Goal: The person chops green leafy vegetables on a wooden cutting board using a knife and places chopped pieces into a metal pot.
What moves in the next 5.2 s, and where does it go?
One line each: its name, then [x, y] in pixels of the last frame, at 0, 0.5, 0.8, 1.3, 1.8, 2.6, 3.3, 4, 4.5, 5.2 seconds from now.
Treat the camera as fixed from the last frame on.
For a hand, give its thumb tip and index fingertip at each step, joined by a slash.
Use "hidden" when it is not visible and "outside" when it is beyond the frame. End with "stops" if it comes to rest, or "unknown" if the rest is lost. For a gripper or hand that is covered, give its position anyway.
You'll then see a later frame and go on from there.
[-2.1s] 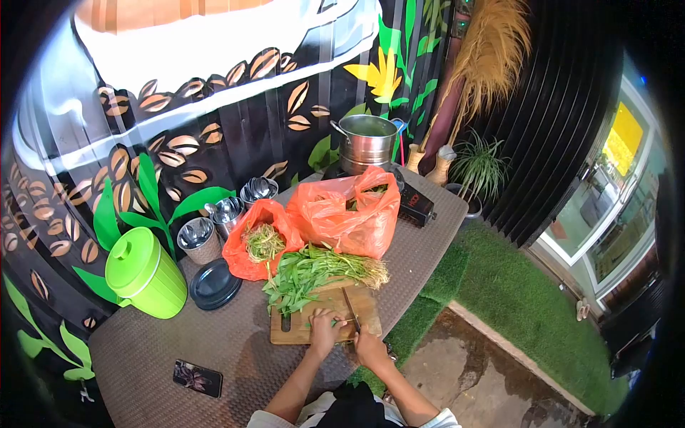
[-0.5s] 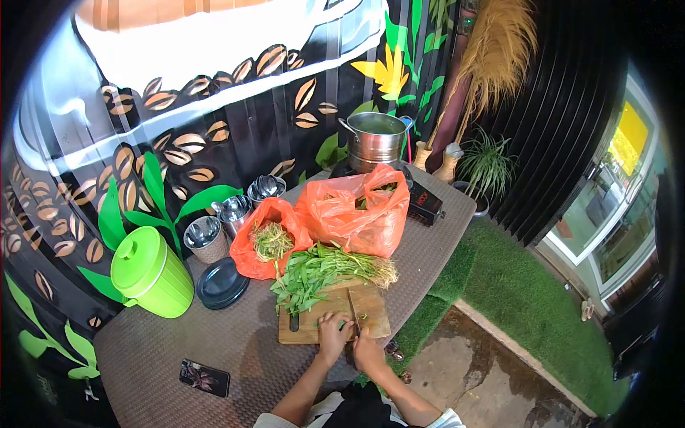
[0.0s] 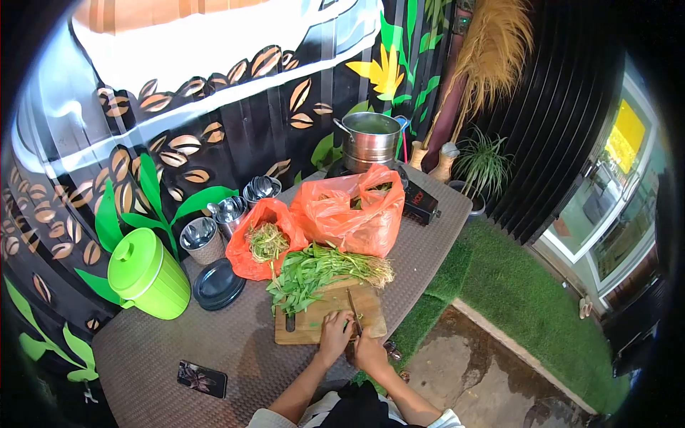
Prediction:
left hand: [351, 323]/[351, 316] [351, 322]/[348, 318] [350, 324]/[349, 322] [347, 325]/[346, 322] [347, 326]/[346, 324] [344, 327]/[342, 323] [348, 325]/[347, 323] [346, 327]/[344, 324] stops

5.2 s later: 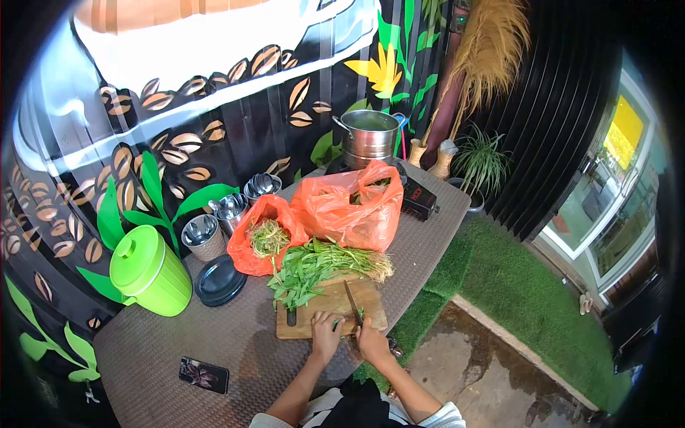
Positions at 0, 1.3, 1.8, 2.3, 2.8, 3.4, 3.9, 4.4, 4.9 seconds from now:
left hand: [343, 321]/[340, 318] [347, 321]/[345, 317] [345, 322]/[342, 317] [344, 323]/[343, 321] [343, 323]/[341, 317] [342, 322]/[339, 317] [343, 295]/[344, 291] [342, 296]/[340, 289] [338, 294]/[339, 288]

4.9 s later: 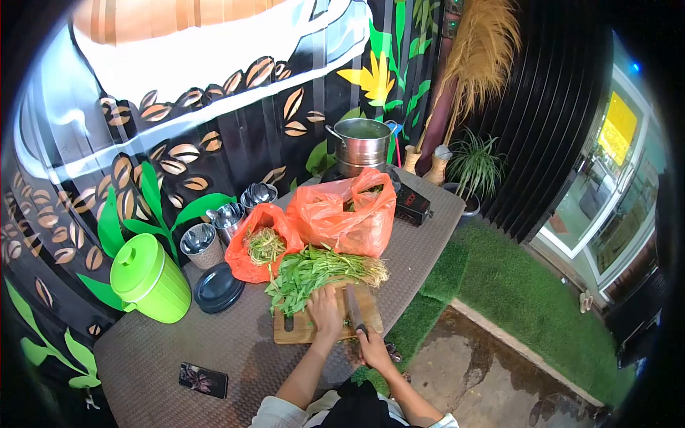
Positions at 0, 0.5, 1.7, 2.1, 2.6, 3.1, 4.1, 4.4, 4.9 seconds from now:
kitchen knife: [354, 310] [351, 315] [351, 314] [349, 313] [350, 315] [344, 322] [355, 315] stops
green leafy stalk: hidden hidden [310, 277] [320, 279] [324, 284] [315, 279] [319, 289] [339, 318] [343, 321]
left hand: [333, 298]/[334, 293] [320, 294]/[318, 281] [318, 272]/[314, 270] [327, 277]/[325, 273] [326, 281]/[325, 276] [312, 270]/[315, 266] [323, 291]/[324, 286] [346, 317]/[346, 315] [349, 320]/[349, 318]
right hand: [359, 330]/[359, 334] [358, 336]/[358, 340] [356, 334]/[357, 341] [356, 335]/[357, 342] [357, 337]/[357, 343] [353, 342]/[356, 345] [362, 337]/[368, 334] [364, 336]/[371, 334] [358, 339]/[367, 337]

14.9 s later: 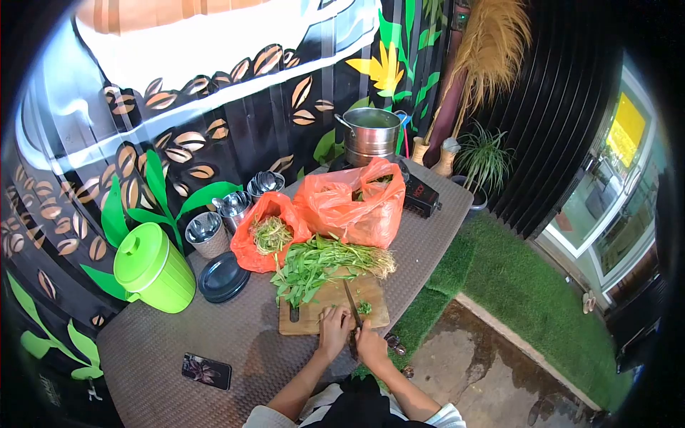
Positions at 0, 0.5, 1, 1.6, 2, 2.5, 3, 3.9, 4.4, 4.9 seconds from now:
left hand: [350, 318]/[346, 313] [333, 312]/[330, 309] [333, 314]/[327, 308] [350, 319]/[350, 316] [350, 319]/[350, 315] [349, 318]/[348, 315] [349, 318]/[348, 315] [349, 320]/[348, 316] [345, 320]/[343, 315] [342, 321]/[340, 318]

